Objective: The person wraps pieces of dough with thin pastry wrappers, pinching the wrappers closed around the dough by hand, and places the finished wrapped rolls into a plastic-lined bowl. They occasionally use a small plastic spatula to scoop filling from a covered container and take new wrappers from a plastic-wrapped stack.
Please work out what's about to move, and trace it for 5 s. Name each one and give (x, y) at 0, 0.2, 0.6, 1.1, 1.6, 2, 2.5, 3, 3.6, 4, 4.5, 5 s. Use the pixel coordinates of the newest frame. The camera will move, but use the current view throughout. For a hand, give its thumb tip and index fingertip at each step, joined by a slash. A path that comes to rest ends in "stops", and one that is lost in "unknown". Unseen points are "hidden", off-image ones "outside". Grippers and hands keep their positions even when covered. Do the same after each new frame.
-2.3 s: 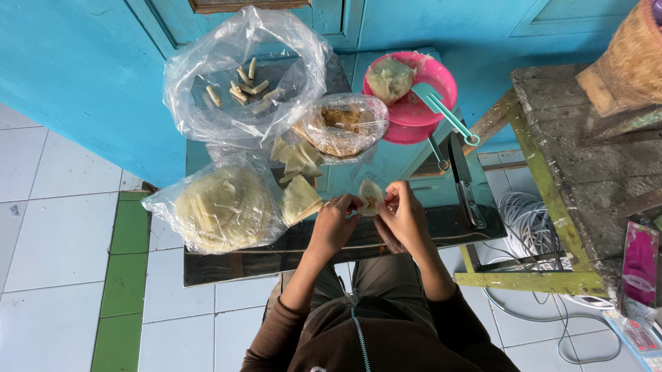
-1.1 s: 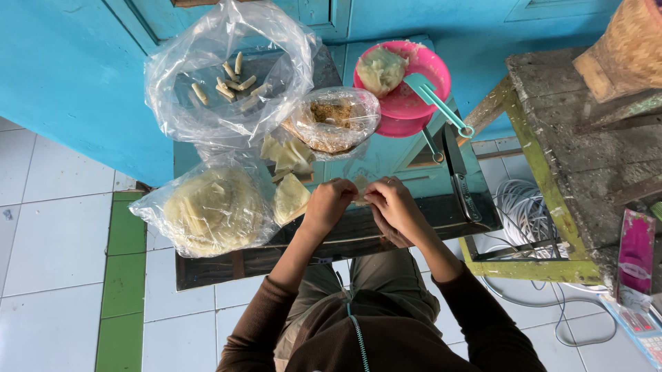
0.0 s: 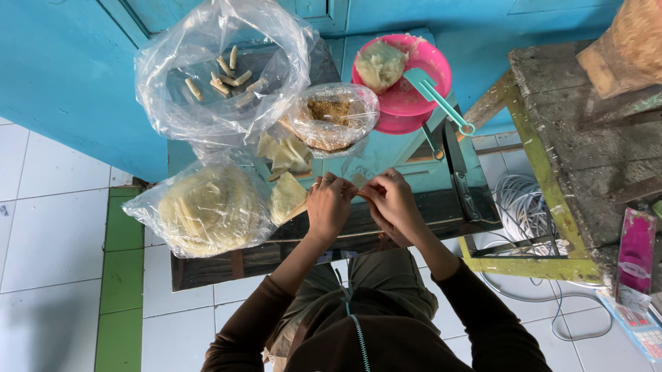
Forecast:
pale pastry wrapper roll: (359, 186) (358, 185) (361, 181) (360, 172) (284, 123) (243, 92) stops
pale pastry wrapper roll: hidden hidden hidden hidden hidden (290, 204) (294, 186) (359, 155) (369, 203) stops
torn pastry wrapper piece: hidden hidden hidden hidden hidden hidden hidden hidden (296, 151) (296, 151) (305, 163) (307, 162)
left hand: (356, 190)/(350, 189) (355, 185)/(347, 184) (353, 179)/(348, 176) (315, 177)/(305, 163) (285, 190)/(283, 180) (264, 196)/(259, 184) (293, 194)/(277, 183) (295, 190)/(292, 184) (272, 138)/(277, 129) (292, 149)/(284, 142) (301, 174)/(304, 156) (303, 155)/(305, 148)
right hand: (363, 190)/(368, 188) (364, 186)/(369, 182) (363, 180)/(372, 169) (372, 176)/(361, 161) (299, 124)/(302, 117) (287, 199)/(287, 194) (301, 169)/(303, 169) (375, 148)/(371, 147) (387, 190)/(381, 192) (357, 178)/(349, 169) (318, 174)/(319, 168) (315, 176)/(317, 169)

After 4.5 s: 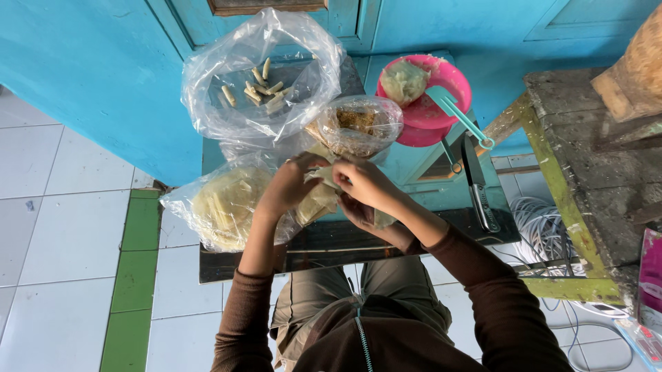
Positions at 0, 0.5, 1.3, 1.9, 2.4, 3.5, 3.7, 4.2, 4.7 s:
teal plastic spatula: (457, 114) (457, 114) (457, 114) (457, 114) (457, 114) (457, 114) (457, 114) (455, 112) (447, 104)
torn pastry wrapper piece: (325, 172) (326, 171) (341, 144) (373, 131) (383, 210) hidden hidden hidden hidden
left hand: (321, 182)/(324, 165) (323, 164)/(325, 157) (307, 147)/(307, 146) (328, 169)/(329, 177) (377, 207)/(373, 186) (381, 220)/(368, 222) (378, 217)/(368, 215) (369, 217)/(359, 204) (369, 219)/(360, 203)
right hand: (337, 183)/(337, 177) (334, 184)/(336, 177) (366, 134)/(366, 131) (393, 116)/(385, 113) (387, 219)/(382, 201) (395, 204)/(395, 191) (397, 204)/(395, 193) (456, 118)/(465, 97) (448, 115)/(446, 97)

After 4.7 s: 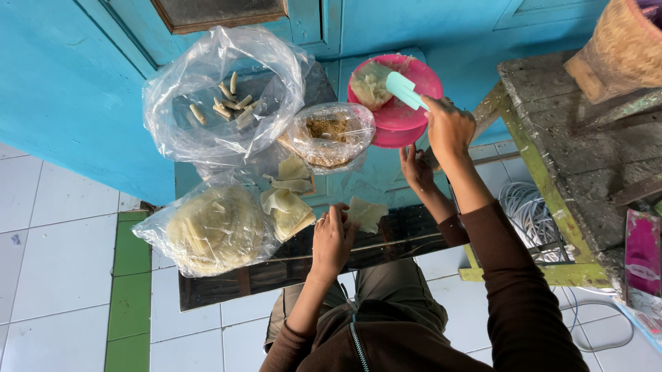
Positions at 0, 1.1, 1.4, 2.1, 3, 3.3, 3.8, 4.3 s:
teal plastic spatula: (422, 102) (403, 196) (408, 190) (407, 187) (403, 187) (403, 182) (415, 165) (438, 93)
right hand: (426, 111)/(422, 94) (416, 195)/(412, 191) (426, 189)/(419, 187) (416, 184)/(413, 179) (413, 183)/(410, 177) (414, 182)/(410, 176) (427, 166)/(425, 157) (370, 117)/(377, 113)

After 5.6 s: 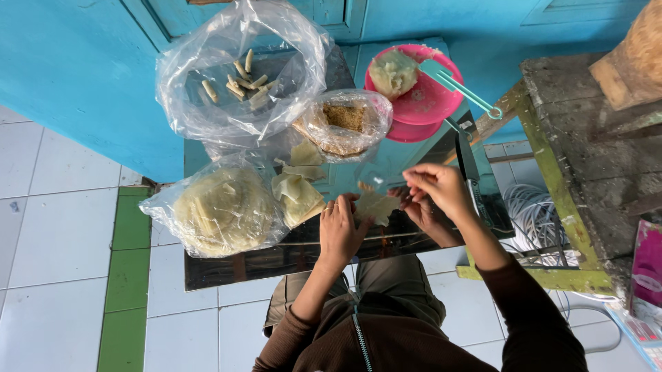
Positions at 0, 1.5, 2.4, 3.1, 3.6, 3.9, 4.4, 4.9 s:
pale pastry wrapper roll: (375, 208) (379, 205) (378, 206) (371, 205) (368, 204) (365, 201) stops
left hand: (372, 219)/(353, 200) (370, 222)/(361, 204) (363, 215)/(362, 214) (361, 218)/(369, 210) (370, 215)/(364, 206) (362, 207)/(356, 203) (362, 204)/(356, 206) (358, 204)/(356, 204)
right hand: (409, 177)/(405, 172) (395, 193)/(398, 187) (395, 219)/(393, 207) (378, 228)/(380, 206) (378, 207)/(383, 202) (375, 206)/(379, 198) (370, 205)/(372, 199) (373, 199)/(376, 195)

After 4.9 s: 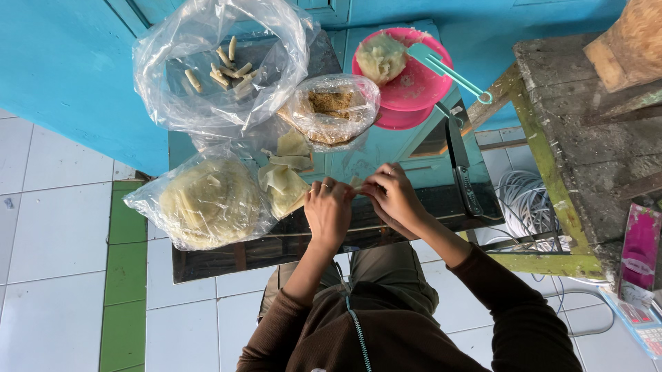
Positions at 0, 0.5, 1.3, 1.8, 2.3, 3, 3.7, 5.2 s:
pale pastry wrapper roll: (356, 187) (354, 184) (319, 140) (253, 74) stops
thin pale pastry wrapper: hidden hidden hidden hidden (296, 174) (321, 163) (304, 157) (369, 207)
left hand: (350, 193)/(348, 194) (348, 187)/(345, 189) (283, 201)/(268, 193) (296, 212)/(278, 198) (296, 212)/(292, 195) (304, 190)/(288, 171) (286, 188)/(281, 188) (362, 221)/(366, 220)
right hand: (366, 189)/(368, 184) (364, 184)/(365, 179) (335, 146)/(334, 139) (290, 194)/(290, 189) (308, 168)/(301, 163) (320, 157)/(322, 149) (299, 142)/(291, 138) (370, 215)/(382, 216)

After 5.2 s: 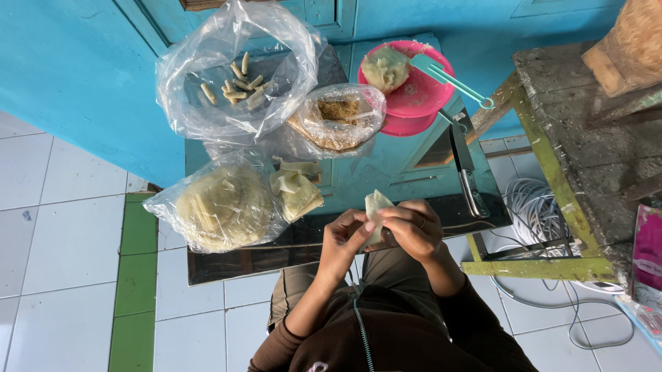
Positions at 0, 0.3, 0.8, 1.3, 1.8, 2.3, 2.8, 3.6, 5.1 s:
thin pale pastry wrapper: (376, 212) (367, 222) (360, 215) (362, 217) (369, 218) (367, 221) (363, 223) (361, 211) (353, 209)
left hand: (370, 226)/(375, 226) (367, 222)/(373, 221) (372, 225)/(371, 223) (374, 229)/(367, 227) (370, 231)/(366, 227) (365, 238)/(361, 233) (379, 230)/(362, 225) (370, 223)/(364, 223) (345, 207)/(340, 202)
right hand: (378, 219)/(390, 220) (386, 218)/(388, 214) (381, 221)/(383, 212) (385, 219)/(385, 214) (393, 209)/(386, 214) (382, 215)/(386, 217) (379, 213)/(383, 209) (380, 199)/(375, 197) (360, 215)/(360, 203)

